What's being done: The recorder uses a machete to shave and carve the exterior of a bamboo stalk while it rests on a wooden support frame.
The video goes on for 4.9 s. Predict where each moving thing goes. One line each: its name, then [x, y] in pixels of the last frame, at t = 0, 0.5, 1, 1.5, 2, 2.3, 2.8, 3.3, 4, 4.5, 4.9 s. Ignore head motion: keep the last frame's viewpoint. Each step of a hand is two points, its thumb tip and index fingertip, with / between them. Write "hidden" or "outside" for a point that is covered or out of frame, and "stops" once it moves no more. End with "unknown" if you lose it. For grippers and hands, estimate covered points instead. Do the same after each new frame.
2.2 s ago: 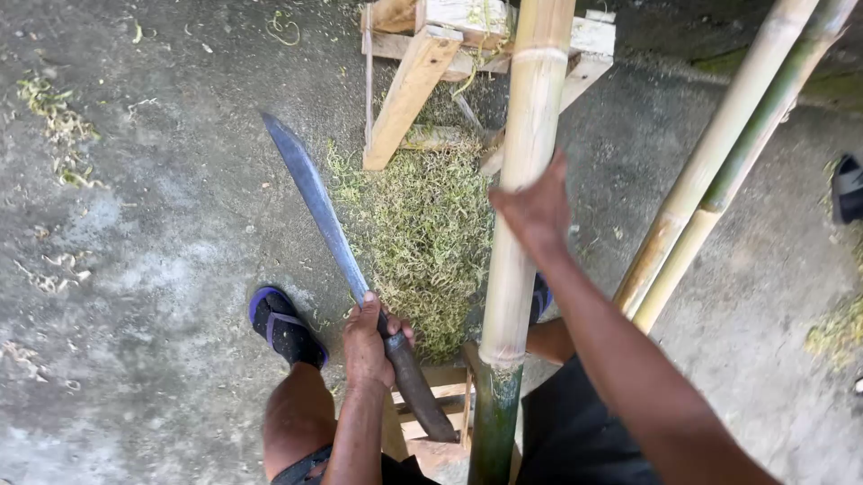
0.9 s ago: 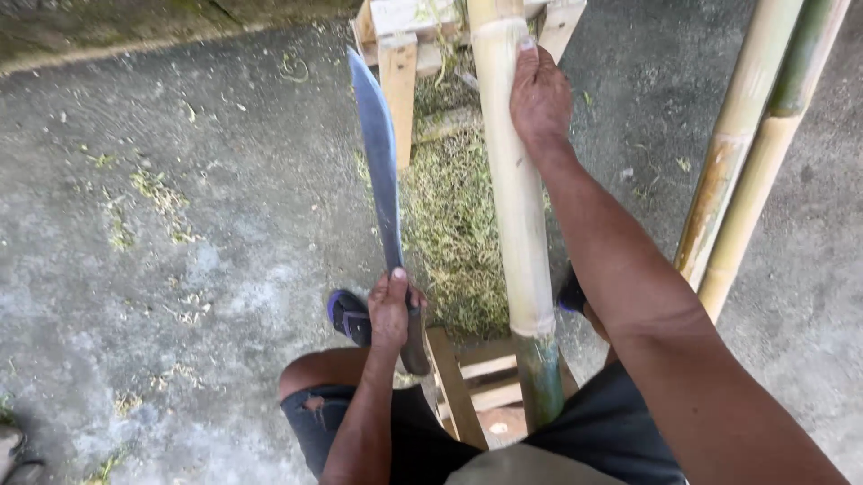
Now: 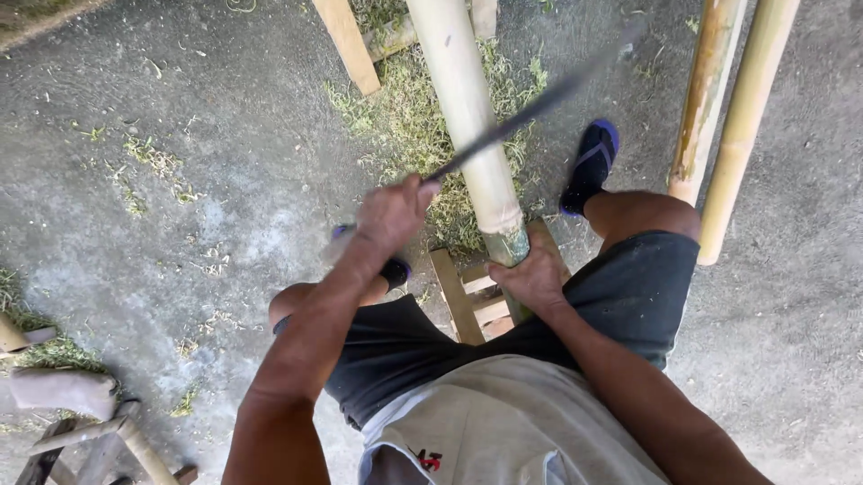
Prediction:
machete with wooden handle: [475, 148] [467, 131] [433, 84] [477, 156] [393, 73] [402, 74] [493, 205] [482, 198] [502, 179] [454, 107] [397, 187]
thick, partly shaved green bamboo stalk: [480, 155] [483, 155] [483, 151] [481, 157] [473, 163] [471, 163] [477, 166] [477, 174] [483, 147] [476, 135] [472, 159]
left hand: [434, 183]/[418, 191] [436, 167]/[418, 175] [410, 125]/[392, 122] [444, 198]/[424, 190] [373, 94]/[359, 102] [394, 92]/[371, 118] [467, 225]/[443, 231] [454, 220]/[436, 228] [458, 220]/[441, 218] [440, 161]/[437, 179] [418, 242]/[426, 253]

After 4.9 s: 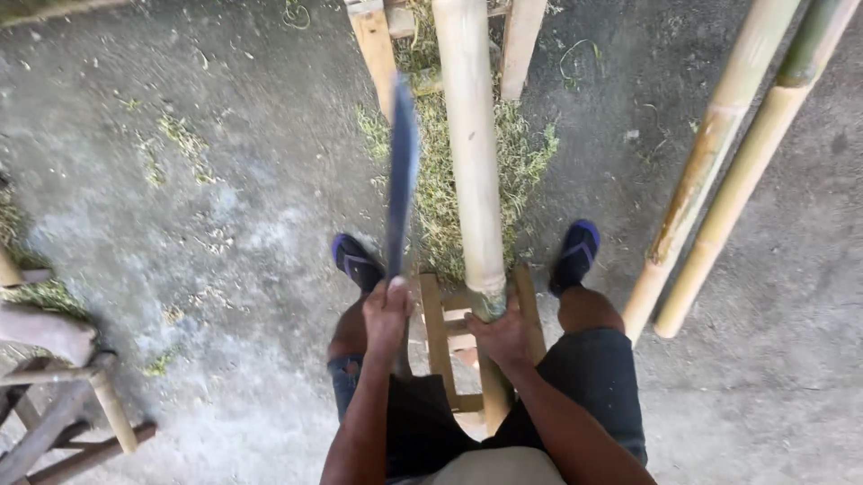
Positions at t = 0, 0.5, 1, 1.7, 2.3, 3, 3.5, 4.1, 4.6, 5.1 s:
machete with wooden handle: [398, 222] [286, 239] [295, 301] [290, 347] [321, 337] [335, 361] [349, 354] [368, 278] [312, 334] [323, 330]
thick, partly shaved green bamboo stalk: [477, 209] [419, 248] [400, 295] [422, 302] [438, 297] [419, 294] [410, 300] [423, 285] [417, 293] [417, 293]
small wooden support frame: [469, 344] [469, 344] [469, 344] [469, 344] [469, 344] [469, 344] [469, 344] [469, 344] [458, 308] [453, 285]
left hand: [405, 277]/[411, 289] [301, 285]/[307, 303] [302, 322]/[301, 336] [301, 362]/[300, 373] [332, 363]/[329, 373] [347, 378]/[344, 386] [361, 375]/[358, 381] [399, 307]/[385, 304] [335, 378]/[325, 378] [344, 374]/[333, 377]
right hand: [469, 317]/[515, 290] [442, 308]/[482, 284] [444, 299]/[490, 274] [453, 280]/[498, 253] [448, 439]/[497, 425] [451, 415]/[458, 380] [441, 380]/[460, 351] [486, 366]/[483, 378] [480, 326]/[475, 318] [477, 308]/[481, 289]

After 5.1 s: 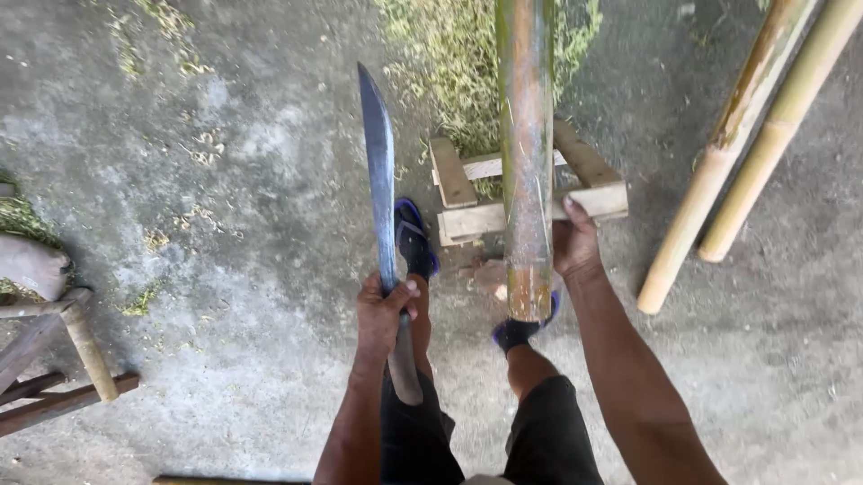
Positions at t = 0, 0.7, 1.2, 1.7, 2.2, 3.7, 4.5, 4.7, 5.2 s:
machete with wooden handle: [386, 234] [377, 258] [382, 255] [399, 242] [401, 255] [318, 142] outside outside outside
thick, partly shaved green bamboo stalk: [527, 159] [527, 159] [527, 159] [527, 159] [527, 159] [499, 55] outside outside outside
small wooden support frame: [526, 186] [525, 182] [523, 162] [522, 156] [469, 70] stops
left hand: [412, 282]/[400, 286] [414, 299]/[406, 302] [416, 298]/[406, 303] [432, 289]/[427, 291] [432, 292]/[428, 292] [338, 198]/[339, 206] outside outside outside
right hand: [565, 200]/[559, 188] [570, 199]/[549, 187] [561, 183]/[545, 172] [560, 180]/[539, 172] [573, 182]/[560, 190] [488, 143]/[539, 92] [492, 125]/[546, 68] [491, 133]/[541, 73] [485, 81]/[534, 4]

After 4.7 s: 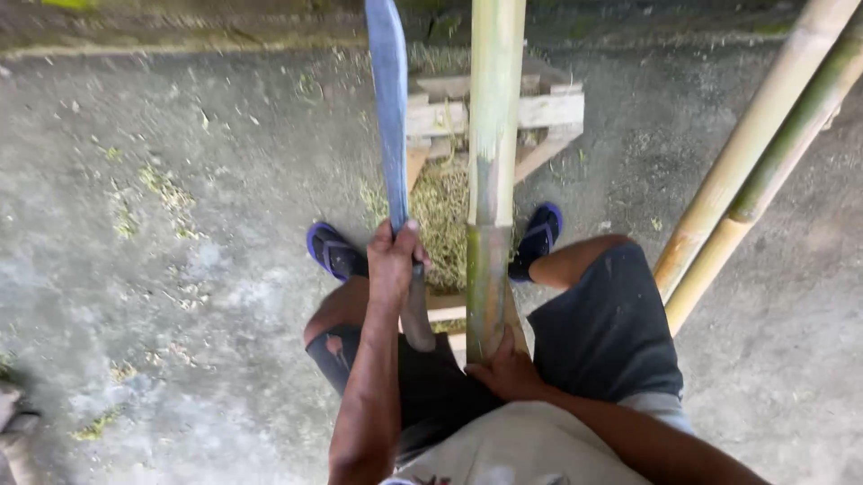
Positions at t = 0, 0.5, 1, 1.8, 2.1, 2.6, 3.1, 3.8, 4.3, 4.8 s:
machete with wooden handle: [395, 175] [385, 177] [425, 172] [444, 158] [448, 149] [422, 159] [442, 145] [459, 142] [453, 111] [458, 199]
thick, partly shaved green bamboo stalk: [491, 189] [485, 196] [484, 201] [492, 183] [501, 191] [500, 185] [502, 176] [513, 176] stops
left hand: [416, 231]/[415, 240] [399, 210]/[407, 228] [412, 209]/[403, 224] [419, 194]/[412, 216] [425, 185]/[411, 201] [411, 208]/[401, 226] [422, 179]/[413, 197] [431, 180]/[409, 188] [439, 123]/[411, 129] [436, 210]/[406, 217]
right hand: [468, 373]/[505, 326] [467, 348]/[503, 295] [482, 263]/[516, 220] [463, 293]/[507, 256] [465, 284]/[512, 244] [463, 292]/[504, 256] [470, 299]/[504, 277] [522, 135]/[528, 80] [540, 108]/[564, 78] [535, 202]/[557, 187]

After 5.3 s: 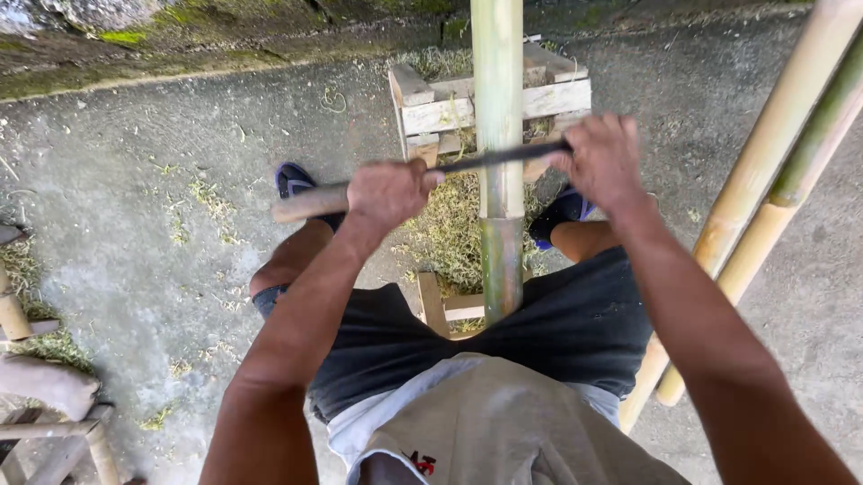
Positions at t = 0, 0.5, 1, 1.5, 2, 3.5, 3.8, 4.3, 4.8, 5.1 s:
machete with wooden handle: [456, 167] [455, 196] [457, 205] [460, 211] [458, 199] [437, 178] [437, 190] [454, 196] [458, 211] [459, 191]
left hand: [443, 176]/[407, 187] [444, 205]/[409, 212] [440, 213]/[410, 222] [440, 217]/[409, 229] [445, 203]/[416, 208] [434, 189]/[406, 193] [429, 209]/[403, 216] [438, 205]/[413, 209] [447, 221]/[423, 226] [447, 203]/[421, 206]
right hand: [544, 164]/[566, 154] [538, 193]/[553, 168] [541, 200]/[555, 178] [537, 207]/[555, 194] [540, 196]/[557, 175] [524, 166]/[546, 147] [522, 178]/[544, 162] [539, 181]/[564, 168] [539, 205]/[563, 181] [543, 180]/[569, 167]

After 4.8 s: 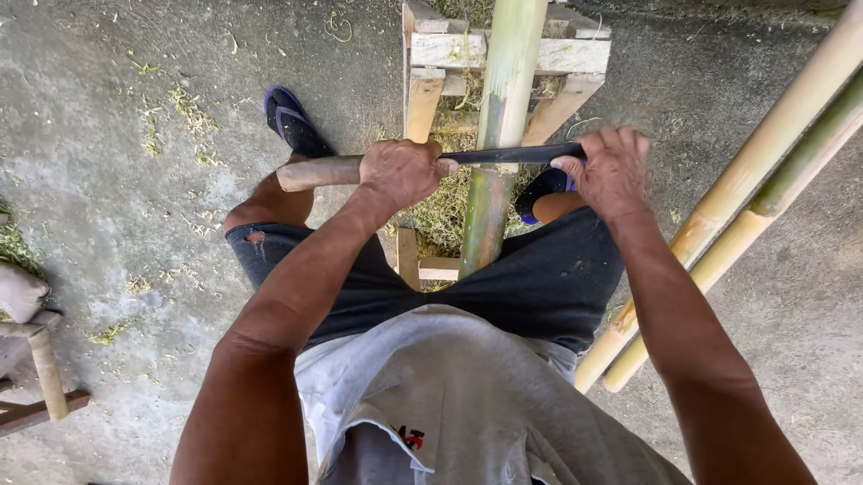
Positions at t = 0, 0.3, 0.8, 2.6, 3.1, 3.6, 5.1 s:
machete with wooden handle: [467, 158] [471, 137] [476, 150] [462, 129] [468, 120] [460, 132] [472, 154]
left hand: [455, 164]/[428, 167] [459, 144]/[430, 145] [453, 165]/[425, 167] [444, 164]/[417, 167] [440, 154]/[413, 165] [454, 145]/[422, 142] [456, 149]/[429, 146]
right hand: [551, 166]/[577, 148] [558, 143]/[585, 136] [561, 159]/[579, 156] unknown

